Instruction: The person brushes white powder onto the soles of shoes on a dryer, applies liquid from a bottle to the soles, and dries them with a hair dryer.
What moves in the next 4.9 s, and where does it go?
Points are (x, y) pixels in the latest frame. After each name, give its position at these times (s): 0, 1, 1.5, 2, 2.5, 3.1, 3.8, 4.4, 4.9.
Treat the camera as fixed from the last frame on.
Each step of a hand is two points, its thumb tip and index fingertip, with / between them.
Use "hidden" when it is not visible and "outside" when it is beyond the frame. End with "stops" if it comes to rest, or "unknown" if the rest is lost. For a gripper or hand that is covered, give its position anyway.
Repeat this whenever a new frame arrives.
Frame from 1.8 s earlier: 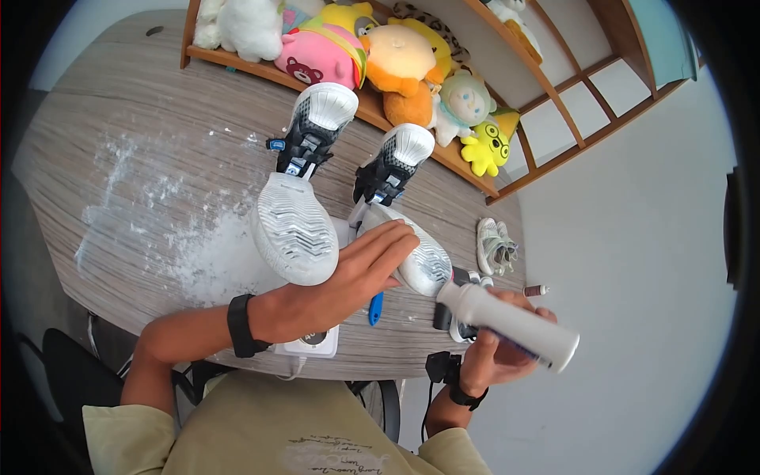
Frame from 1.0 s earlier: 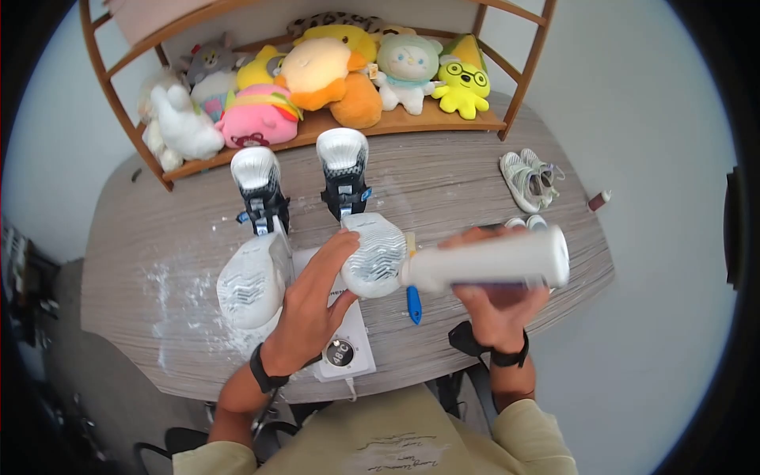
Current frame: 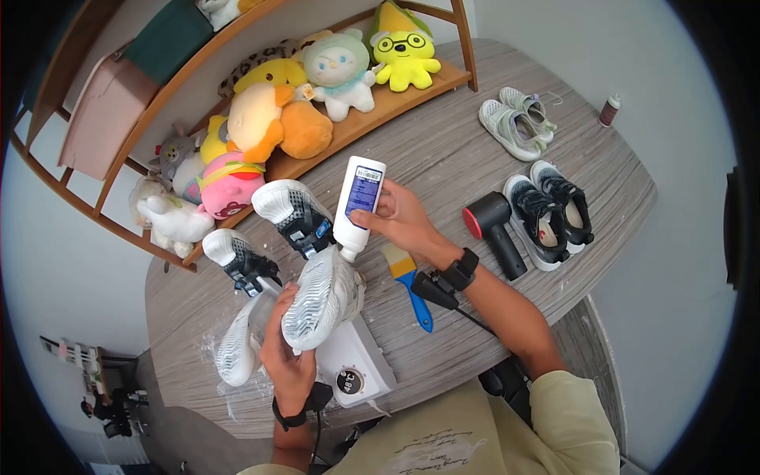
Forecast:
white bottle with blue label: (360, 205) (352, 203) (352, 205) (353, 204) (352, 203) (356, 210) (369, 229) (391, 311) (311, 410)
left hand: (316, 326)/(292, 297) (319, 324)/(289, 297) (317, 325)/(286, 298) (316, 325)/(286, 298) (314, 324)/(288, 298) (317, 326)/(287, 297) (323, 332)/(292, 297) (320, 339)/(277, 303) (316, 340)/(271, 309)
right hand: (352, 219)/(355, 193) (345, 216)/(347, 188) (345, 215)/(348, 190) (346, 214)/(350, 195) (344, 213)/(346, 191) (348, 237)/(343, 187) (353, 257)/(363, 196) (369, 330)/(404, 275) (308, 396)/(292, 386)

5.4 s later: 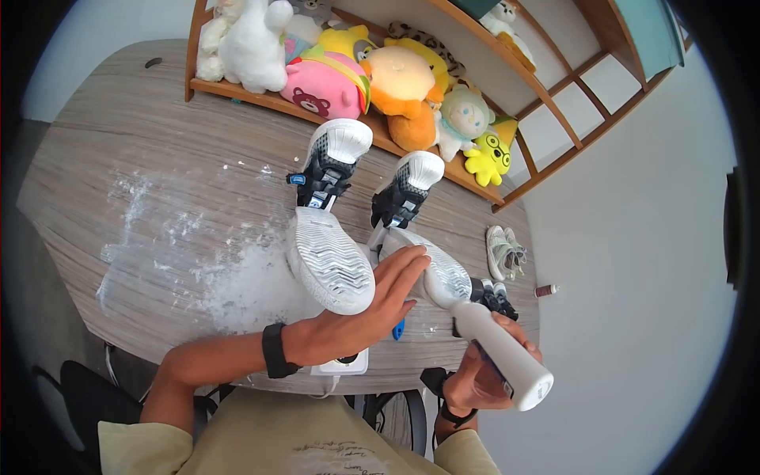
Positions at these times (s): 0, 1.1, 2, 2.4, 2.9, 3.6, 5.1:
white bottle with blue label: (502, 354) (470, 364) (421, 381) (160, 369) (215, 274) (282, 368) (235, 233)
left hand: (407, 304)/(424, 259) (381, 300)/(410, 261) (380, 377)/(401, 337) (245, 392)/(196, 323) (246, 315)/(233, 267) (334, 366)/(328, 319) (272, 289)/(246, 223)
right hand: (464, 344)/(527, 325) (445, 348)/(472, 333) (382, 416)/(426, 353) (393, 388)/(414, 360) (401, 330)/(419, 301) (383, 321)/(378, 275) (371, 309)/(365, 271)

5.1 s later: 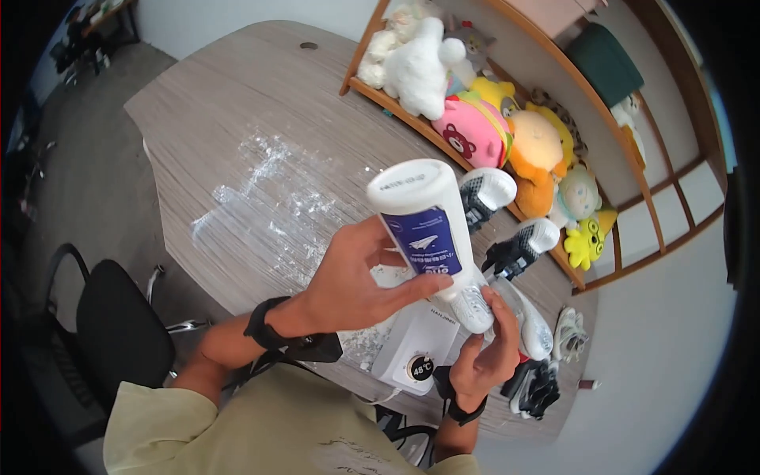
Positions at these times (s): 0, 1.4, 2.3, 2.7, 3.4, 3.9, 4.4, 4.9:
white bottle with blue label: (427, 232) (416, 187) (397, 203) (390, 205) (391, 206) (387, 205) (393, 202) (400, 203)
left hand: (443, 287)/(438, 228) (424, 213)/(425, 194) (416, 221)/(407, 199) (413, 226)/(409, 197) (414, 228)/(406, 196) (405, 231)/(405, 200) (406, 228)/(406, 202) (412, 233)/(411, 203)
right hand: (479, 335)/(494, 300) (478, 326)/(501, 299) (477, 325)/(500, 299) (477, 326)/(501, 300) (454, 320)/(487, 297) stops

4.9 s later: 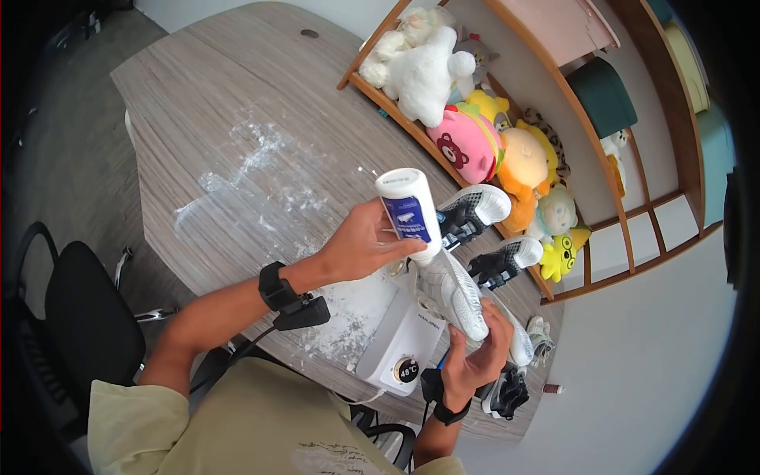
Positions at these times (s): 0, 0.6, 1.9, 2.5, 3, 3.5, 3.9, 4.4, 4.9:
white bottle with blue label: (411, 215) (409, 255) (425, 320) (424, 323) (417, 247) (431, 285) (462, 334) (457, 338) (460, 313)
left hand: (422, 246)/(419, 215) (430, 292)/(437, 253) (448, 340)/(457, 299) (443, 340)/(448, 301) (432, 271)/(420, 237) (453, 309)/(429, 251) (473, 344)/(477, 293) (470, 337)/(479, 289) (468, 328)/(471, 273)
right hand: (452, 326)/(484, 313) (451, 328)/(482, 312) (451, 332)/(485, 313) (457, 335)/(491, 316) (471, 350)/(500, 321) stops

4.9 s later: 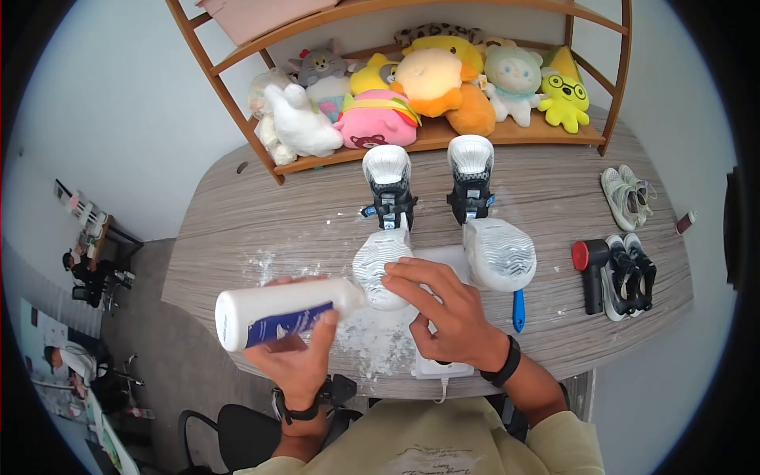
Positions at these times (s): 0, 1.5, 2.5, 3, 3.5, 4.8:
white bottle with blue label: (289, 311) (321, 224) (314, 233) (313, 246) (300, 312) (606, 266)
left hand: (333, 312)/(273, 280) (334, 233)/(331, 216) (329, 239)/(322, 224) (330, 252)/(321, 237) (331, 336)/(311, 298) (473, 324)/(502, 282)
right hand: (428, 312)/(390, 279) (423, 312)/(394, 276) (416, 308)/(391, 277) (415, 311)/(388, 279) (416, 347)/(388, 308) (589, 284)/(603, 247)

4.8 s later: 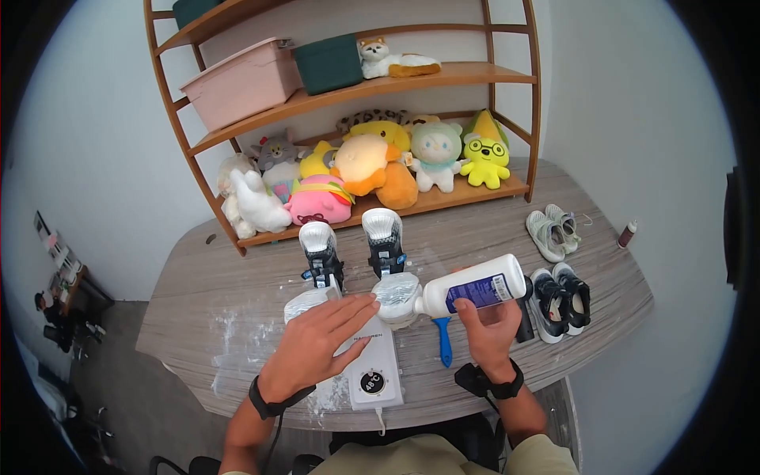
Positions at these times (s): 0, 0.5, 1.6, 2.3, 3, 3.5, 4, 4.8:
white bottle with blue label: (473, 286) (466, 254) (432, 196) (430, 247) (429, 241) (434, 226) (433, 235) (435, 210)
left hand: (364, 340)/(377, 306) (335, 332)/(349, 298) (361, 237)/(376, 208) (354, 233)/(373, 212) (354, 232)/(371, 212) (352, 235)/(369, 213) (349, 235)/(370, 212) (348, 236)/(368, 205)
right hand: (456, 302)/(469, 273) (456, 263)/(464, 248) (420, 202)/(431, 194) (420, 247)/(423, 247) (419, 242)/(421, 245) (424, 225)/(425, 227) (421, 235)/(424, 237) (421, 213)/(429, 208)

